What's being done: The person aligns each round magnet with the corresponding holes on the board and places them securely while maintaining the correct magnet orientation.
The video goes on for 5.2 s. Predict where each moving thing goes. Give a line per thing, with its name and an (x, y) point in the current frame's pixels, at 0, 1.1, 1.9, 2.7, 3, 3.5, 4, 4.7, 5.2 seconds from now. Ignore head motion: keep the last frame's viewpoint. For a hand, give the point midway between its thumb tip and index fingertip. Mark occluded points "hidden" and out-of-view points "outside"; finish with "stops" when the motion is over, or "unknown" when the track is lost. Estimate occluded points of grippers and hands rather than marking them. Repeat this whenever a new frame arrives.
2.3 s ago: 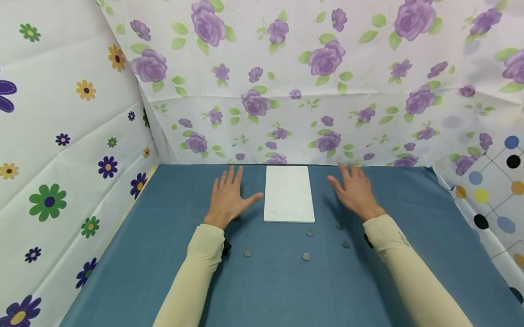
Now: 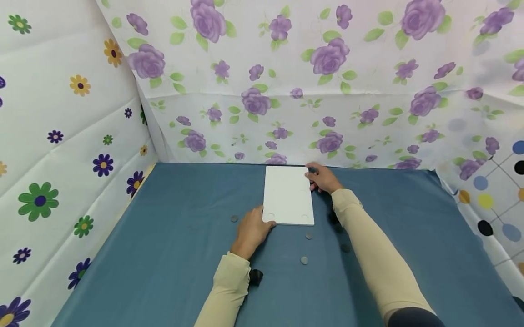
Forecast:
left hand: (269, 213) (267, 212) (263, 209) (261, 209) (261, 209) (257, 207) (253, 204) (256, 207) (261, 208)
right hand: (302, 169) (303, 170) (304, 173) (309, 178) (309, 178) (313, 182) (314, 186) (311, 188) (314, 194)

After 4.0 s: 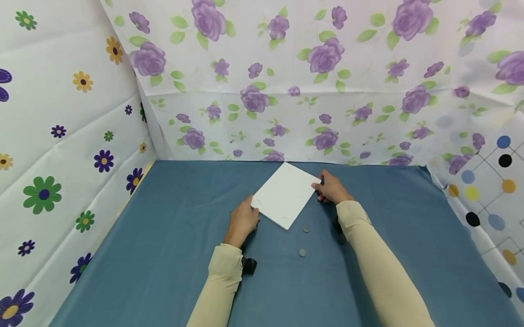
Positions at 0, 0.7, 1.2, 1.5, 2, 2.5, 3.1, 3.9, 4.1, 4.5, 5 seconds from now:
left hand: (251, 200) (255, 203) (260, 203) (260, 203) (262, 203) stops
right hand: (310, 182) (308, 184) (311, 189) (310, 189) (311, 191) (312, 194) (313, 201) (315, 207) (314, 208) (313, 214) (314, 216)

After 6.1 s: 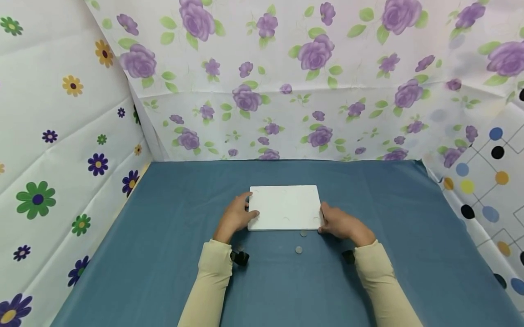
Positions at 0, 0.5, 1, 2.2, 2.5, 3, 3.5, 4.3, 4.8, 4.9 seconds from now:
right hand: (315, 221) (317, 226) (319, 223) (329, 216) (327, 217) (326, 218) stops

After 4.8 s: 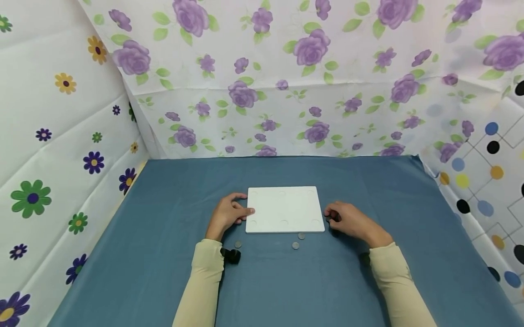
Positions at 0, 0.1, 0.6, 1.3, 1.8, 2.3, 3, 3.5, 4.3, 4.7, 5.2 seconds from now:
round gray magnet: (328, 216) (328, 216) (328, 216) (328, 212) (320, 209) (308, 208) (290, 202) (280, 202) (266, 194) (261, 195) (259, 193)
right hand: (323, 218) (323, 218) (324, 218) (322, 212) (315, 210) (302, 208) (284, 202) (274, 202) (259, 196) (256, 195) (254, 194)

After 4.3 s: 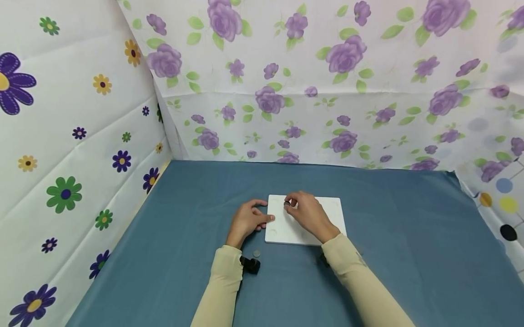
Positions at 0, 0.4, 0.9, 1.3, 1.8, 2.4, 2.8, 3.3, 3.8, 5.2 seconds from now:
round gray magnet: (287, 203) (282, 202) (281, 200) (276, 199) stops
right hand: (281, 203) (277, 203) (275, 201) (272, 200) (269, 199) (269, 200) (270, 200) (270, 202) (271, 203) (297, 221)

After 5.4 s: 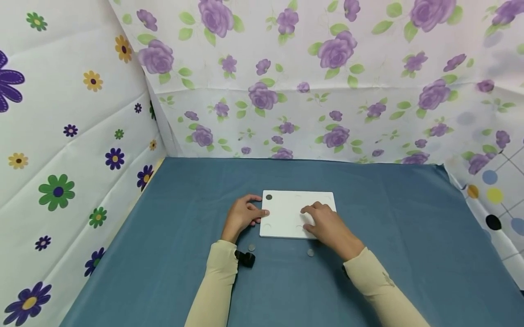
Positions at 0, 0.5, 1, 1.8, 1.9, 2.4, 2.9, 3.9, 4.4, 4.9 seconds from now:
round gray magnet: (352, 243) (352, 243) (352, 243) (352, 243) (352, 243) (353, 243) (352, 243) (349, 240) (348, 234) (340, 228)
right hand: (299, 218) (317, 227) (333, 233) (346, 242) (346, 243) (347, 243) (347, 242) (343, 239) (341, 233) (334, 228)

